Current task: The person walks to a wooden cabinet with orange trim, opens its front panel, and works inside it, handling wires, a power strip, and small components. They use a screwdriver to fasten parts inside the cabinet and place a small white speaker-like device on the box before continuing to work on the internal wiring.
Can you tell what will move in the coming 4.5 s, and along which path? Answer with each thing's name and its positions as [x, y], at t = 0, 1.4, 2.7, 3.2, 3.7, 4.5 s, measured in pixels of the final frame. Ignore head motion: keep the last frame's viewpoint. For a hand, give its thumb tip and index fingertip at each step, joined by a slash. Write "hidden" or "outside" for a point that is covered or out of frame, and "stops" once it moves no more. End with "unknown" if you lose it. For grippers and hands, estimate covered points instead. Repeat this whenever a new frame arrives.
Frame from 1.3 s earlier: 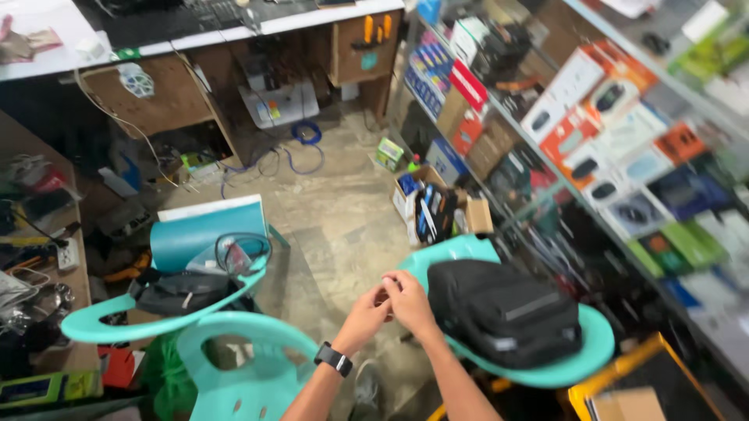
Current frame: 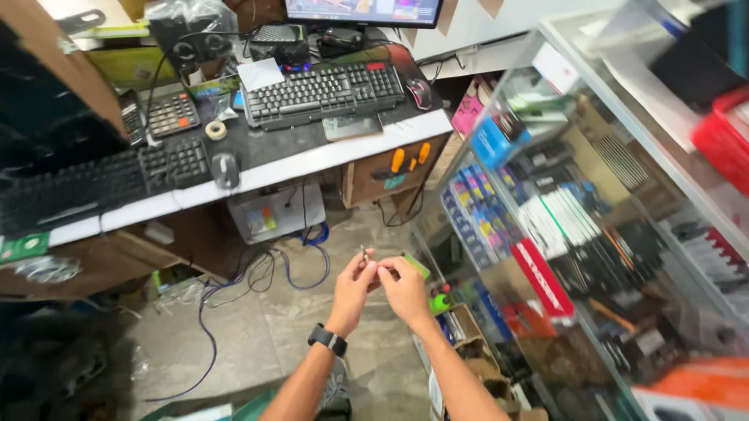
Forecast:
small red-handled screwdriver: [372, 260] [384, 138] [381, 135] [381, 132] [381, 138] [384, 152]
left hand: [372, 263]/[373, 248] [382, 149]/[382, 130] [379, 144]/[379, 127] [377, 145]/[376, 124] [379, 148]/[377, 139] [381, 160]/[384, 144]
right hand: [380, 267]/[379, 262] [411, 122]/[417, 103] [406, 118]/[416, 97] [405, 120]/[411, 100] [408, 116]/[418, 95] [390, 153]/[391, 150]

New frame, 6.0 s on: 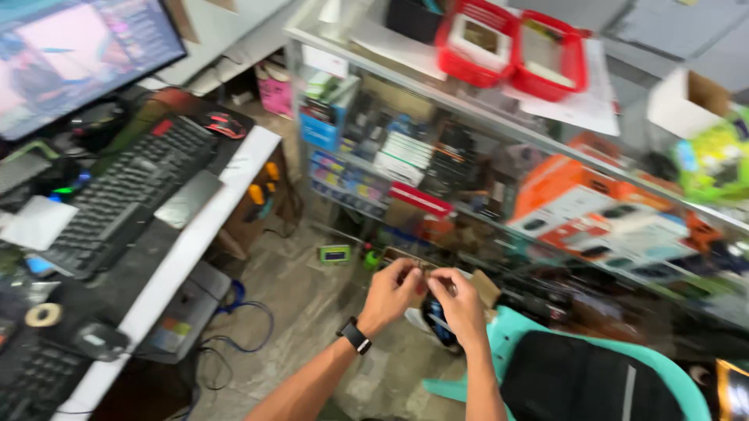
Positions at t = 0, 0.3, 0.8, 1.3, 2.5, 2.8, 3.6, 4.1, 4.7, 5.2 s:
black wooden cabinet with orange trim and hinged panel: [735, 395] [735, 395] [735, 395] [735, 395] [735, 395] [735, 395] [735, 395] [735, 395] [735, 395] outside
small red-handled screwdriver: [426, 278] [531, 351] outside outside outside outside outside outside outside outside
left hand: [417, 271]/[415, 265] [524, 342]/[522, 334] outside outside outside outside outside outside outside outside
right hand: [430, 279]/[431, 274] [530, 362]/[532, 352] outside outside outside outside outside outside outside outside

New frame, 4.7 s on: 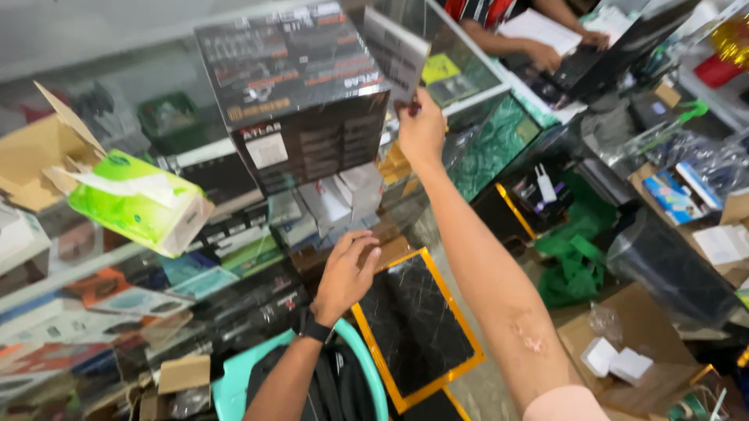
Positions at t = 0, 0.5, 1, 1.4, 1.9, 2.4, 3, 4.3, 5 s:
black wooden cabinet with orange trim and hinged panel: [415, 327] [418, 328] [411, 331] [410, 331] [397, 303] [445, 331] outside outside outside
small red-handled screwdriver: [413, 109] [436, 226] [461, 312] [490, 344] [465, 346] [519, 351] hidden hidden hidden
small flat brown and white box: [396, 53] [392, 102] hidden hidden hidden hidden hidden hidden hidden
left hand: [376, 252]/[376, 241] [391, 278]/[386, 267] [400, 278]/[376, 280] [399, 277]/[381, 269] [383, 245]/[369, 242] [423, 257]/[411, 257] [592, 367]/[595, 407] outside outside
right hand: [401, 103]/[407, 89] [431, 227]/[422, 212] [451, 314]/[449, 296] [485, 337]/[483, 330] [470, 321]/[458, 313] [527, 324]/[519, 322] outside outside outside

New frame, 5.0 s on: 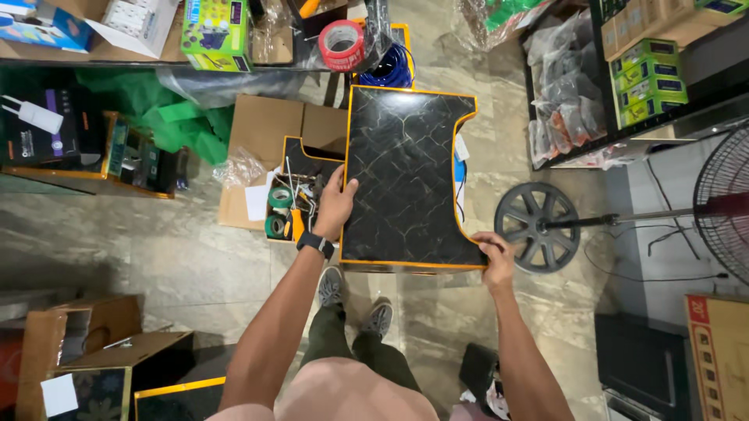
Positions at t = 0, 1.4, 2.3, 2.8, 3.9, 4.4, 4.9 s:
black wooden cabinet with orange trim and hinged panel: [404, 178] [412, 189] [401, 189] [398, 192] [384, 127] [391, 127] [395, 144]
left hand: [358, 177]/[351, 159] [382, 205]/[334, 171] [359, 164]/[356, 164] [357, 150]/[347, 131] [440, 208]/[416, 188] [440, 221]/[424, 209] [435, 250]/[433, 230]
right hand: [483, 247]/[475, 239] [422, 196]/[442, 194] [454, 174]/[456, 163] [450, 152]/[442, 156] [451, 73]/[437, 67] [418, 93]/[406, 93] [410, 127]/[400, 127]

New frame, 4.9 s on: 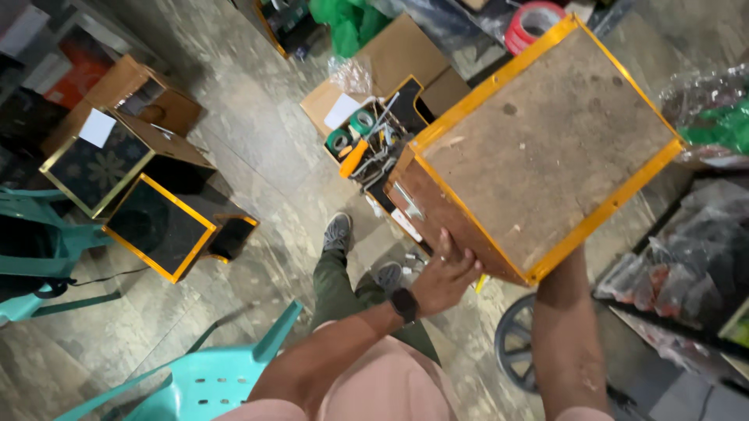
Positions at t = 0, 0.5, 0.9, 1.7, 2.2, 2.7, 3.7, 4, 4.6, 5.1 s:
black wooden cabinet with orange trim and hinged panel: [527, 158] [529, 161] [519, 167] [515, 186] [515, 186] [515, 186] [515, 186] [515, 186] [510, 186] [509, 155]
small red-handled screwdriver: hidden hidden hidden hidden hidden [387, 227] [400, 245] [417, 240] [417, 247] hidden
left hand: [463, 281]/[480, 264] [453, 276]/[470, 259] [429, 273]/[446, 255] [412, 217]/[418, 201] [406, 221]/[426, 206] [389, 205]/[398, 196] [389, 180]/[393, 177] [390, 189]/[390, 179] [392, 182]/[393, 183] [393, 170]/[391, 169]
right hand: [544, 159]/[534, 152] [514, 203]/[514, 193] [466, 256]/[460, 254] [426, 231]/[425, 223] [423, 214]/[428, 208] [380, 216]/[383, 207] [421, 226]/[405, 232] [432, 219]/[426, 217] [434, 224]/[431, 224] [429, 260]/[427, 257]

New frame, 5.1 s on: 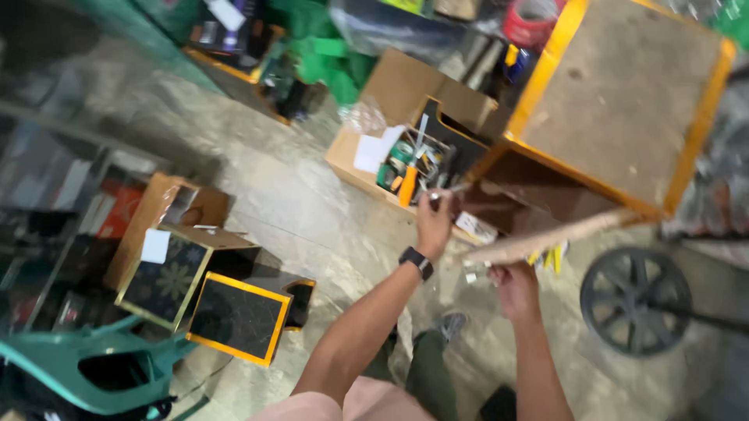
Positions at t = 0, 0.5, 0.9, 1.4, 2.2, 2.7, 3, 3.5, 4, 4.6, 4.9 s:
black wooden cabinet with orange trim and hinged panel: [597, 123] [603, 138] [591, 145] [617, 135] stops
small red-handled screwdriver: hidden hidden hidden [496, 263] [512, 225] [513, 266] [535, 270] [543, 262] [533, 254] [526, 256] [515, 251]
left hand: [451, 183]/[446, 183] [442, 192]/[436, 192] [456, 227]/[455, 229] [460, 220]/[468, 220] [467, 213]/[474, 213] [452, 203]/[438, 192] [462, 205]/[452, 195] [485, 220]/[470, 208] [481, 223]/[471, 213] [463, 232]/[457, 226] [455, 218]/[447, 207]
right hand: [507, 256]/[503, 255] [552, 278]/[543, 261] [585, 304]/[577, 296] [502, 238]/[489, 238] [526, 199]/[503, 201] [505, 246]/[489, 241] [524, 250]/[506, 244] [526, 242]/[512, 243] [517, 234]/[503, 233] [505, 236]/[488, 225] [497, 233]/[484, 225]

